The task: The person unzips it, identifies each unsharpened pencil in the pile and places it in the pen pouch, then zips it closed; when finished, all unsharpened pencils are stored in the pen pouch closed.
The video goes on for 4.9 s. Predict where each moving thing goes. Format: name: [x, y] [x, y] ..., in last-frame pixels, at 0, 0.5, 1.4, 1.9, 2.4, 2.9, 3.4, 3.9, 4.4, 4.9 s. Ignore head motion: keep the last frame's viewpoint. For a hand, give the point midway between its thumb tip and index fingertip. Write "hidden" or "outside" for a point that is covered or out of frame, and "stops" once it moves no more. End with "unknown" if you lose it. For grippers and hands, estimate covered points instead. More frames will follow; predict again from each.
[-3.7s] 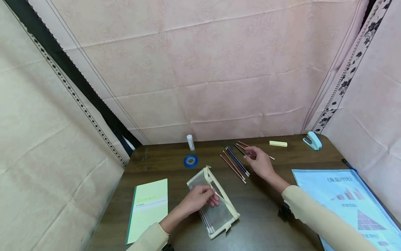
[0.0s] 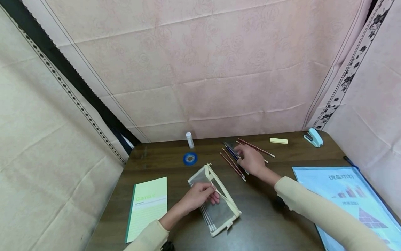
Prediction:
dark unsharpened pencil: [239, 158] [233, 164] [222, 184] [220, 188] [221, 191] [222, 192] hidden hidden hidden hidden
right hand: [235, 155] [230, 160] [220, 181] [219, 186] [219, 187] [221, 180] [230, 164] [246, 149] [252, 142] [252, 143]

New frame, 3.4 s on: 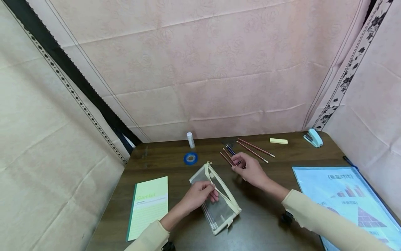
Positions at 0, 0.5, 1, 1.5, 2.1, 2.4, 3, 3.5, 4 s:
right hand: [231, 163] [246, 149] [252, 142] [253, 143] [252, 144] [252, 145] [252, 146] [254, 145] [252, 141]

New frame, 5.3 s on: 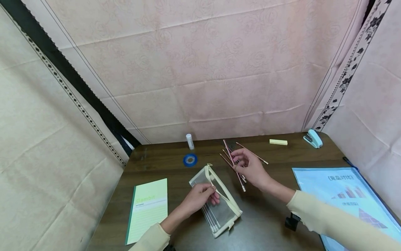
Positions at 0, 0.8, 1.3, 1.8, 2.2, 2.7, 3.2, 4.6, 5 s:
red striped unsharpened pencil: [234, 165] [222, 183] [222, 190] [222, 192] [222, 193] hidden hidden hidden hidden
left hand: [216, 192] [216, 192] [217, 192] [217, 193] [217, 193] [217, 193] [217, 193] [217, 188] [205, 168]
right hand: [231, 161] [221, 182] [220, 188] [220, 189] [219, 187] [220, 177] [215, 165] [214, 161] [213, 161]

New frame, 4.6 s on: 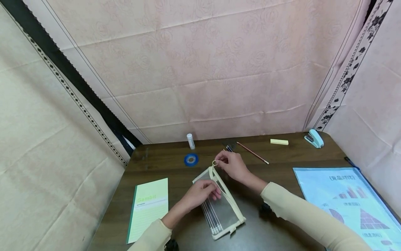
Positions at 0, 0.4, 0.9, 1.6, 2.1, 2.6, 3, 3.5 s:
mesh pen pouch with cream trim: [219, 203] [219, 202] [219, 203] [217, 201] [215, 195] [211, 193] stops
left hand: [217, 188] [206, 168] [209, 164] [209, 167] [206, 162] [200, 160] stops
right hand: [214, 161] [214, 160] [213, 160] [213, 165] [214, 167] [218, 176] [222, 183] [228, 186]

